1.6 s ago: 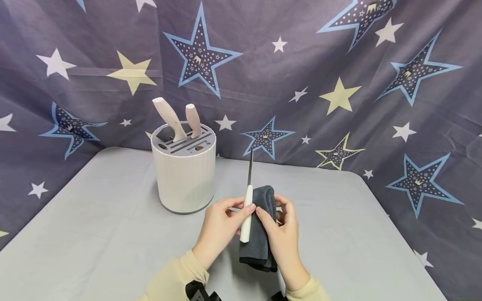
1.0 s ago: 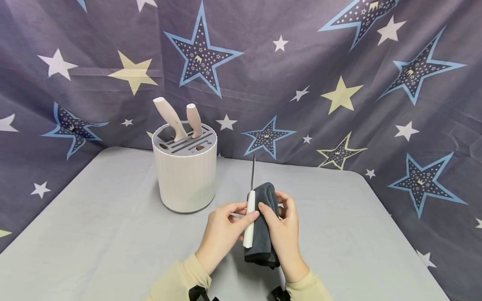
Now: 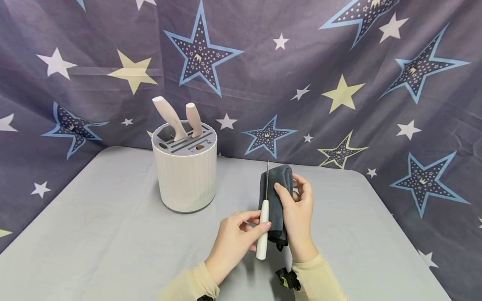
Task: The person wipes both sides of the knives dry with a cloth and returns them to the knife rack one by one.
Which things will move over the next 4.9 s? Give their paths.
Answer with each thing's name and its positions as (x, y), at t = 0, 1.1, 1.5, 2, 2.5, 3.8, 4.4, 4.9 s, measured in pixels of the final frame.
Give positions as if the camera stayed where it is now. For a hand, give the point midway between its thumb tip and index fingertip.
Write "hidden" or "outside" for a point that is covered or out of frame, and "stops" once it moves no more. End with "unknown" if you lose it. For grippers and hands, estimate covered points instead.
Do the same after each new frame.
white-handled small knife: (265, 207) (254, 190) (248, 190) (243, 192) (247, 196) (255, 198) (254, 197) (249, 193)
dark gray folded cloth: (276, 206) (265, 218) (269, 214) (271, 214) (271, 214) (270, 210) (266, 217) (262, 225)
left hand: (262, 217) (250, 199) (244, 198) (236, 197) (242, 197) (250, 201) (249, 200) (245, 197)
right hand: (278, 179) (264, 190) (273, 187) (276, 186) (276, 187) (271, 183) (266, 188) (259, 196)

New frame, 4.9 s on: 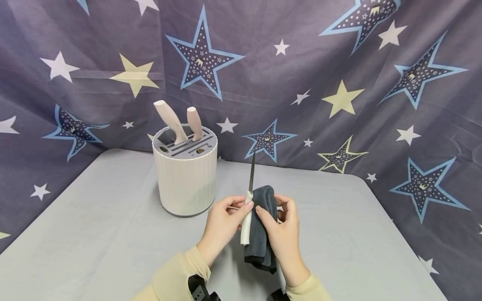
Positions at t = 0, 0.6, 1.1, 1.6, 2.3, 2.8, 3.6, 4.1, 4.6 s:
white-handled small knife: (249, 197) (251, 204) (255, 211) (256, 211) (249, 202) (241, 197) (233, 190) (225, 183) (216, 177)
dark gray folded cloth: (261, 229) (263, 227) (268, 221) (269, 217) (262, 227) (270, 221) (286, 225) stops
left hand: (245, 201) (247, 208) (250, 215) (252, 215) (244, 205) (237, 200) (228, 194) (220, 186) (211, 183)
right hand: (259, 200) (261, 197) (264, 193) (267, 189) (260, 197) (272, 194) (286, 200) (287, 205) (286, 206)

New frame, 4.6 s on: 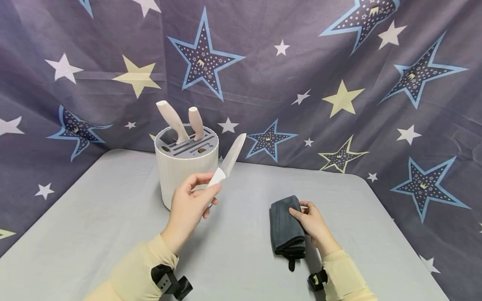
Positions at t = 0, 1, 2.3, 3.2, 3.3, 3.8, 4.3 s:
white-handled small knife: (218, 176) (201, 169) (165, 136) (153, 132) (155, 131) (154, 131) (167, 137)
left hand: (212, 182) (190, 175) (139, 139) (135, 121) (138, 119) (138, 111) (155, 120)
right hand: (287, 205) (293, 207) (295, 214) (294, 214) (294, 214) (295, 215) (296, 211)

